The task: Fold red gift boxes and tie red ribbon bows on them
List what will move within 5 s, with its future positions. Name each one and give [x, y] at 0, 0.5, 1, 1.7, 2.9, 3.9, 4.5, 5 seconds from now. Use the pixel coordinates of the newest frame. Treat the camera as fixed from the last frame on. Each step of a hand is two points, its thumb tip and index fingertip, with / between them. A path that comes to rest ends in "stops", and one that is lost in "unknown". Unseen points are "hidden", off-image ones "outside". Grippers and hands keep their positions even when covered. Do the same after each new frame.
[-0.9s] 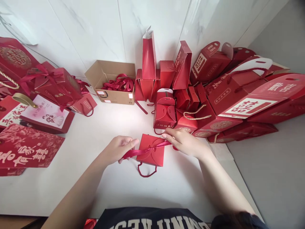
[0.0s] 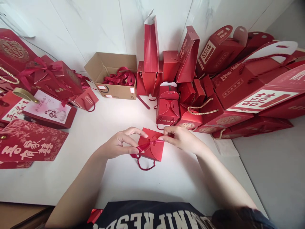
small red petal-top gift box with cord handle: [152, 145] [152, 146] [150, 146] [149, 146] [143, 145] stops
red satin ribbon: [152, 142] [152, 142] [151, 143] [149, 143] [146, 144] stops
dark red hexagonal gift box with bow: [57, 81] [57, 81] [57, 81] [57, 81] [55, 80] [71, 67] [71, 62] [71, 62]
small red gift box with bow and cord handle: [86, 99] [86, 99] [86, 99] [86, 99] [86, 99] [86, 99] [84, 81] [84, 81]
left hand: [140, 149]/[142, 153] [151, 143]/[150, 147] [149, 143]/[150, 143] [140, 143]/[144, 144] [86, 98]/[59, 96] [91, 92]/[71, 81] [98, 94]/[97, 89] [97, 95]/[92, 89]
right hand: [160, 138]/[171, 140] [159, 138]/[169, 140] [161, 144]/[160, 148] [164, 136]/[166, 146] [158, 141]/[165, 146] stops

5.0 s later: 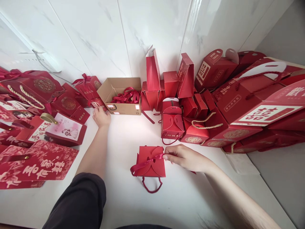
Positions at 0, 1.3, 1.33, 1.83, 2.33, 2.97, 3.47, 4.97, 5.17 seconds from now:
dark red hexagonal gift box with bow: [90, 88] [90, 88] [90, 88] [90, 88] [90, 88] [87, 90] [89, 87] [78, 90] [78, 90]
small red gift box with bow and cord handle: [98, 104] [99, 106] [99, 106] [99, 106] [98, 108] [101, 105] [101, 105] [96, 98] [96, 98]
left hand: [107, 112]/[103, 108] [110, 115]/[102, 112] [110, 116]/[102, 112] [111, 117]/[104, 111] [109, 116]/[98, 113] [96, 100]/[78, 97] [101, 95]/[73, 88] [103, 102]/[95, 94] [103, 101]/[95, 95]

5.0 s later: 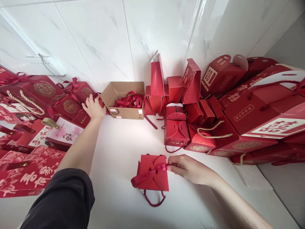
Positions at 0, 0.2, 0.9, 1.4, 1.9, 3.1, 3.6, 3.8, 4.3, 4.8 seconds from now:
red satin ribbon: [153, 170] [154, 171] [153, 172] [153, 174] [154, 172] [155, 172] [154, 174] [155, 172] [155, 169] [158, 163]
small red gift box with bow and cord handle: [100, 101] [99, 101] [100, 107] [99, 106] [97, 115] stops
left hand: [106, 106]/[99, 97] [106, 105]/[99, 99] [118, 130]/[120, 128] [104, 118]/[100, 110] [116, 128]/[112, 125] [141, 175]/[134, 183] [139, 186]/[137, 187] [148, 182]/[145, 186] [154, 173]/[151, 174] [156, 167]/[156, 168]
right hand: [168, 166]/[175, 173] [169, 167]/[176, 173] [168, 171]/[175, 179] [169, 175]/[176, 181] [170, 174]/[176, 179] [167, 166]/[174, 172] [165, 168]/[173, 173] [165, 168]/[173, 172] [166, 167]/[173, 171] [167, 163]/[175, 168]

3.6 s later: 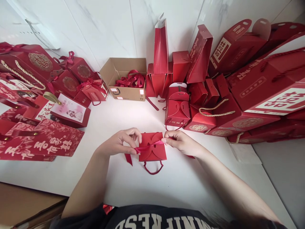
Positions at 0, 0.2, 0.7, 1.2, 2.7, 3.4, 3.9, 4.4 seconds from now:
small red petal-top gift box with cord handle: [152, 147] [152, 146] [152, 144] [154, 142] [158, 142] stops
red satin ribbon: [152, 145] [152, 143] [153, 142] [156, 137] [158, 137] [158, 137] [157, 138] [155, 140]
left hand: [138, 153]/[136, 154] [146, 149]/[143, 153] [152, 145]/[149, 146] [154, 140]/[154, 141] [159, 139]/[158, 140] [160, 140]/[156, 136] [157, 135]/[153, 136] [156, 134]/[152, 136]
right hand: [162, 140]/[170, 145] [163, 140]/[170, 144] [163, 139]/[169, 144] [165, 136]/[172, 142] [163, 140]/[160, 132] [162, 134]/[162, 137] [160, 136]/[161, 136] [162, 139]/[160, 142]

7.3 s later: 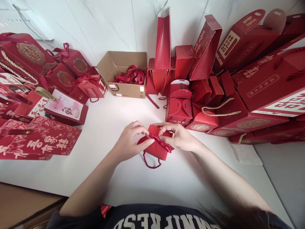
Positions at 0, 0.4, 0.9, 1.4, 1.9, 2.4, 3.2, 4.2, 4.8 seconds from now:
small red petal-top gift box with cord handle: [158, 142] [157, 144] [157, 142] [156, 141] [154, 141] [154, 141] [154, 143] [153, 138] [154, 140]
left hand: [152, 139]/[149, 139] [151, 138]/[148, 142] [145, 141]/[142, 144] [146, 141]/[147, 136] [144, 142]/[148, 139] [146, 141]/[146, 138] [149, 138]/[144, 146] [144, 146]/[152, 127] [142, 141]/[143, 138]
right hand: [160, 139]/[159, 139] [161, 139]/[161, 141] [169, 136]/[171, 138] [169, 131]/[167, 131] [165, 139]/[164, 140] [163, 140]/[163, 143] [163, 140]/[164, 145] [164, 135]/[163, 140] [162, 134]/[165, 141]

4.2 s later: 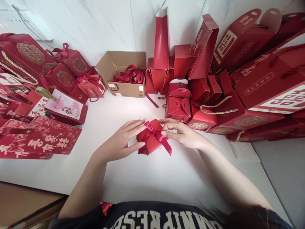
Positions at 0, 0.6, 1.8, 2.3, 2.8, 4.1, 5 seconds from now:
small red petal-top gift box with cord handle: [152, 136] [153, 138] [151, 142] [150, 142] [149, 141] [152, 143] [152, 142]
red satin ribbon: [154, 133] [154, 136] [151, 140] [150, 141] [149, 139] [148, 141] [153, 140]
left hand: [144, 144]/[151, 126] [141, 139]/[142, 136] [147, 134]/[140, 144] [146, 137]/[138, 145] [144, 135]/[138, 143] [147, 133]/[139, 144] [146, 132]/[139, 141]
right hand: [163, 133]/[162, 138] [161, 132]/[164, 139] [158, 136]/[161, 142] [158, 137]/[161, 145] [158, 137]/[161, 145] [159, 138]/[171, 146] [170, 141]/[175, 145]

